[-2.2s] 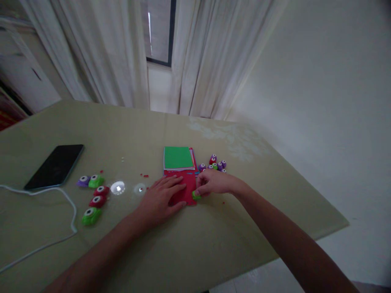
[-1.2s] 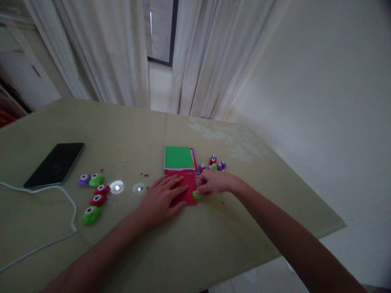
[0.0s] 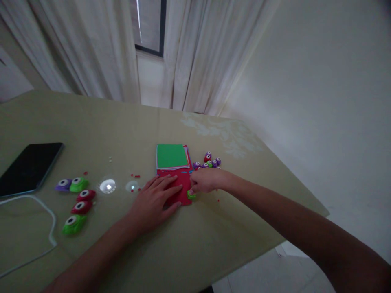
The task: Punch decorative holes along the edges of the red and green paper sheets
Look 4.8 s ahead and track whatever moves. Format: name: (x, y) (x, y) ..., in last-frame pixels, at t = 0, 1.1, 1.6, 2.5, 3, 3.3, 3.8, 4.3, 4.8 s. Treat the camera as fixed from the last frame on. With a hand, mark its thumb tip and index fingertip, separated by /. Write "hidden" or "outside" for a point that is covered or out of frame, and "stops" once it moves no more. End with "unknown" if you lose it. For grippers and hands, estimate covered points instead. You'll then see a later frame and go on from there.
green craft punch: (191, 195) (192, 197) (202, 188) (205, 184) (205, 184) (205, 184) (205, 184) (204, 179) (206, 177)
red craft punch: (87, 195) (87, 195) (87, 195) (87, 195) (87, 195) (87, 195) (102, 191) (116, 187) (128, 184)
left hand: (178, 202)/(182, 188) (178, 201)/(182, 187) (178, 201)/(182, 186) (176, 210)/(181, 192) (175, 207)/(181, 192) (175, 207)/(181, 192) (176, 208)/(180, 195) (107, 174)/(97, 186) (127, 184)/(133, 182)
right hand: (190, 194)/(197, 193) (191, 200)/(189, 192) (200, 190)/(200, 183) (199, 200)/(190, 196) (195, 207)/(187, 207) (197, 206)/(187, 205) (207, 188)/(198, 182) (199, 181)/(198, 177) (203, 171)/(201, 171)

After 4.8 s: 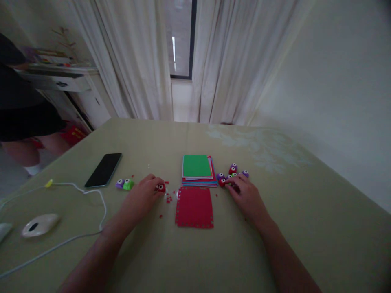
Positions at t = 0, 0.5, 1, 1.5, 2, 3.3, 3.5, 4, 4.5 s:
red craft punch: (160, 188) (196, 207) hidden hidden hidden hidden hidden hidden (217, 192)
left hand: (159, 188)/(164, 187) (193, 205)/(200, 199) (199, 216)/(207, 207) (196, 215)/(205, 205) (194, 213)/(204, 203) (197, 211)/(205, 203) (197, 212)/(204, 204) (194, 211)/(203, 204) (186, 197)/(183, 189)
right hand: (227, 183)/(225, 183) (201, 204)/(202, 189) (201, 217)/(194, 199) (195, 215)/(193, 212) (197, 214)/(194, 213) (195, 217)/(195, 215) (195, 217)/(194, 214) (194, 215)/(191, 209) (207, 193)/(214, 191)

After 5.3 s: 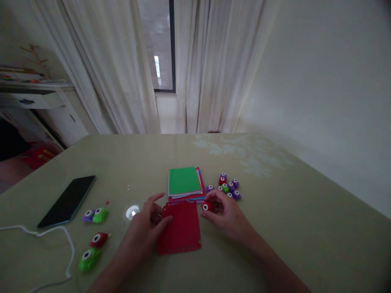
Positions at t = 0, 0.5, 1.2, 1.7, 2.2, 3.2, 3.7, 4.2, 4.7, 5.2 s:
red paper sheet with punched edges: (180, 226) (178, 215) stops
red craft punch: (207, 208) (204, 205) (203, 202) (202, 205) (201, 206) (201, 207) (203, 204) (205, 201) stops
left hand: (169, 213)/(166, 197) (171, 206)/(170, 206) (170, 205)/(167, 204) (167, 204)/(166, 202) (166, 205)/(165, 203) (170, 207)/(169, 204) (170, 205)/(168, 202) (170, 207)/(168, 205) stops
right hand: (199, 212)/(204, 204) (199, 210)/(197, 201) (200, 208)/(197, 197) (197, 214)/(197, 200) (196, 215)/(196, 200) (200, 215)/(198, 201) (202, 210)/(199, 198) (204, 210)/(203, 196) (205, 208)/(205, 195) (205, 213)/(205, 198)

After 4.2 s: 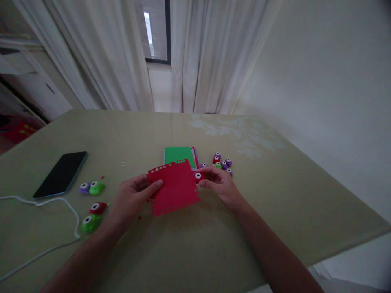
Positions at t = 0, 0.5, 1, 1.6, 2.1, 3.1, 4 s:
red craft punch: (199, 177) (201, 176) (200, 178) (200, 179) (198, 182) (190, 193) (190, 194)
left hand: (166, 181)/(164, 180) (166, 181)/(163, 181) (165, 181)/(163, 180) (165, 181)/(163, 180) (166, 181)/(163, 180) (176, 201)/(178, 190) (177, 203)/(180, 190)
right hand: (198, 184)/(197, 173) (199, 182)/(199, 171) (198, 187)/(199, 174) (198, 187)/(199, 175) (197, 190)/(198, 177) (189, 196)/(188, 193) (190, 197)/(188, 193)

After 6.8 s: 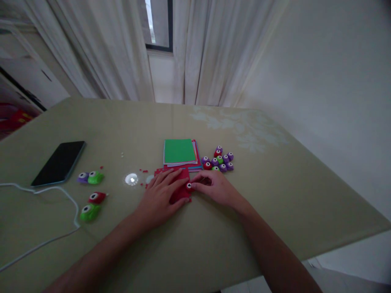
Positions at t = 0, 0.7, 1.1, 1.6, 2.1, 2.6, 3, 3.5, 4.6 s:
red craft punch: (190, 186) (190, 187) (190, 187) (190, 188) (190, 186) (191, 186) (191, 186) (190, 187) (200, 182)
right hand: (189, 186)/(189, 186) (190, 185)/(192, 185) (188, 186)/(193, 181) (188, 186)/(193, 181) (188, 185)/(196, 184) (187, 187)/(198, 187) (187, 188)/(199, 186) (183, 189)/(198, 185) (199, 185)/(198, 182)

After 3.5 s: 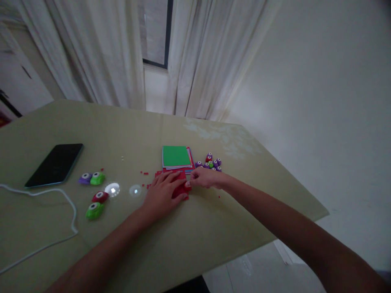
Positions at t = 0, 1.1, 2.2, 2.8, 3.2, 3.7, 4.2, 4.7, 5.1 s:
red paper sheet with punched edges: (173, 186) (173, 186) (173, 186) (173, 186) (173, 186) (167, 205) (168, 197) (172, 195) (172, 194)
red craft punch: (188, 186) (196, 182) (197, 174) (202, 171) (202, 171) (202, 171) hidden hidden hidden
red craft punch: (100, 197) (100, 197) hidden (148, 176) (186, 197) (196, 184) (194, 181) stops
left hand: (185, 194)/(186, 181) (184, 196)/(184, 179) (114, 186)/(105, 187) (151, 180)/(149, 179) (183, 198)/(189, 190) (166, 194)/(160, 183) (166, 185)/(164, 180) (170, 183)/(166, 181) (169, 182)/(166, 181)
right hand: (182, 188)/(194, 186) (195, 185)/(194, 183) (197, 176)/(197, 175) (193, 176)/(194, 173) (184, 201)/(179, 186) (192, 186)/(193, 183) (193, 185)/(191, 181) stops

